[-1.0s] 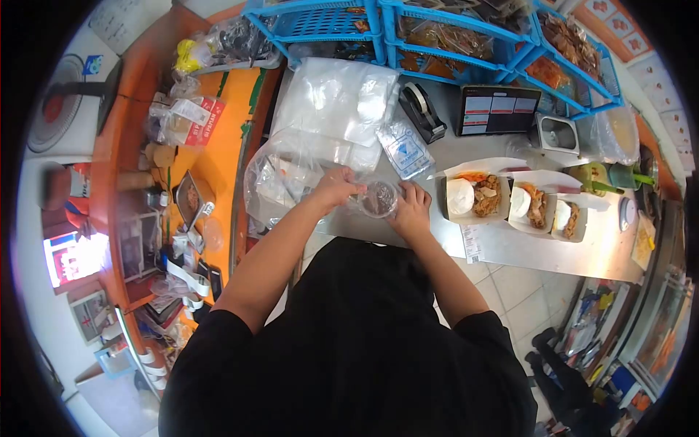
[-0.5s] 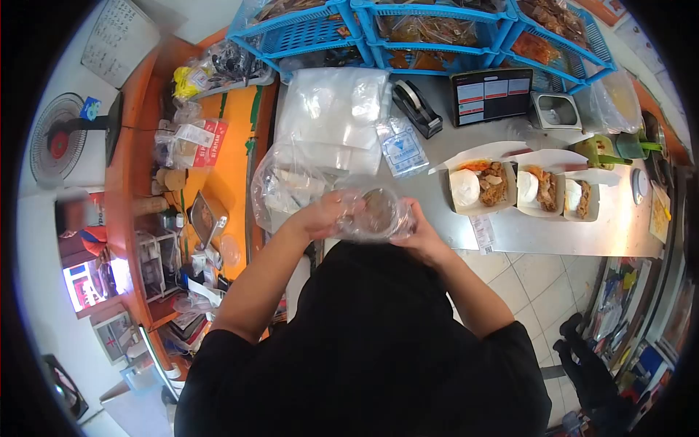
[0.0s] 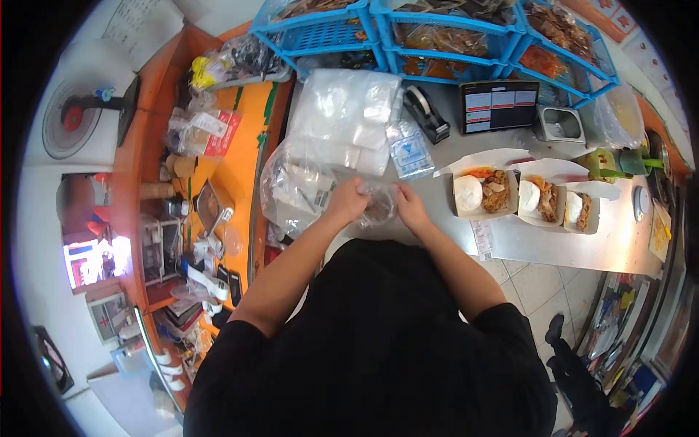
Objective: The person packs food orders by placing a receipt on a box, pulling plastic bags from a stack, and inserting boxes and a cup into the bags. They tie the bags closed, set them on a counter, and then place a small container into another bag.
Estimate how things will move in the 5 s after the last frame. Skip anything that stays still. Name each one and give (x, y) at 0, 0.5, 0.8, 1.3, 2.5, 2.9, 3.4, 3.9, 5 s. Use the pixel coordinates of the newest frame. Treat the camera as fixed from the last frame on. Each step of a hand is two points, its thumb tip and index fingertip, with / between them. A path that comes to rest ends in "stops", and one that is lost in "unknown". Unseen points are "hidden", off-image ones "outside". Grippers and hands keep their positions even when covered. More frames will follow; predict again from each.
clear plastic bag with food box and receipt: (297, 188) (297, 188) (299, 189) (296, 186) (278, 192) (283, 191) (249, 185) (195, 244) (182, 141)
left hand: (370, 194)/(358, 193) (364, 203)/(352, 194) (282, 202)/(273, 186) (241, 174)/(236, 173) (232, 195)/(235, 186) (244, 168)/(248, 165) (215, 181)/(220, 204) (128, 233)/(133, 234) (139, 163)/(122, 149)
right hand: (394, 186)/(388, 184) (364, 216)/(369, 180) (353, 219)/(352, 191) (315, 207)/(317, 184) (275, 192)/(263, 191) (272, 187)/(269, 178) (244, 221)/(234, 155) (180, 283)/(167, 251) (121, 106)/(138, 87)

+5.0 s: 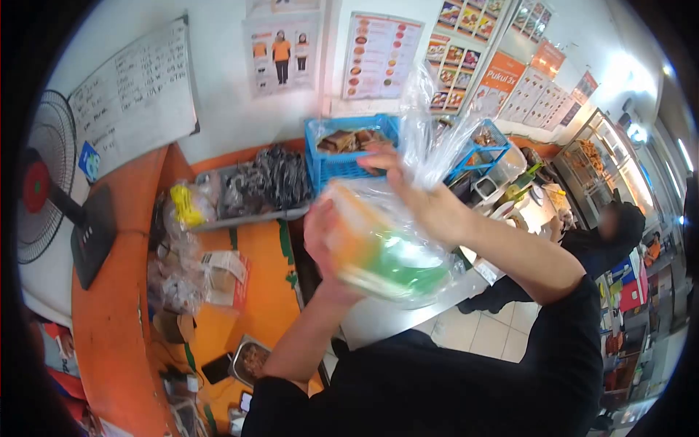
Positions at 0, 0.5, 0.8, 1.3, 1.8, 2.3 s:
clear plastic bag with food box and receipt: (384, 243) (379, 300) (371, 305) (377, 305) (381, 301) (389, 297)
left hand: (385, 255)/(368, 233) (373, 295)/(371, 288) (363, 314)/(364, 303) (375, 308)/(373, 302) (380, 307)/(375, 303) (385, 302)/(384, 300)
right hand: (388, 174)/(371, 165) (376, 299)/(364, 276) (361, 303)/(356, 280) (491, 190)/(492, 191) (482, 193)/(481, 194) (486, 182)/(485, 182)

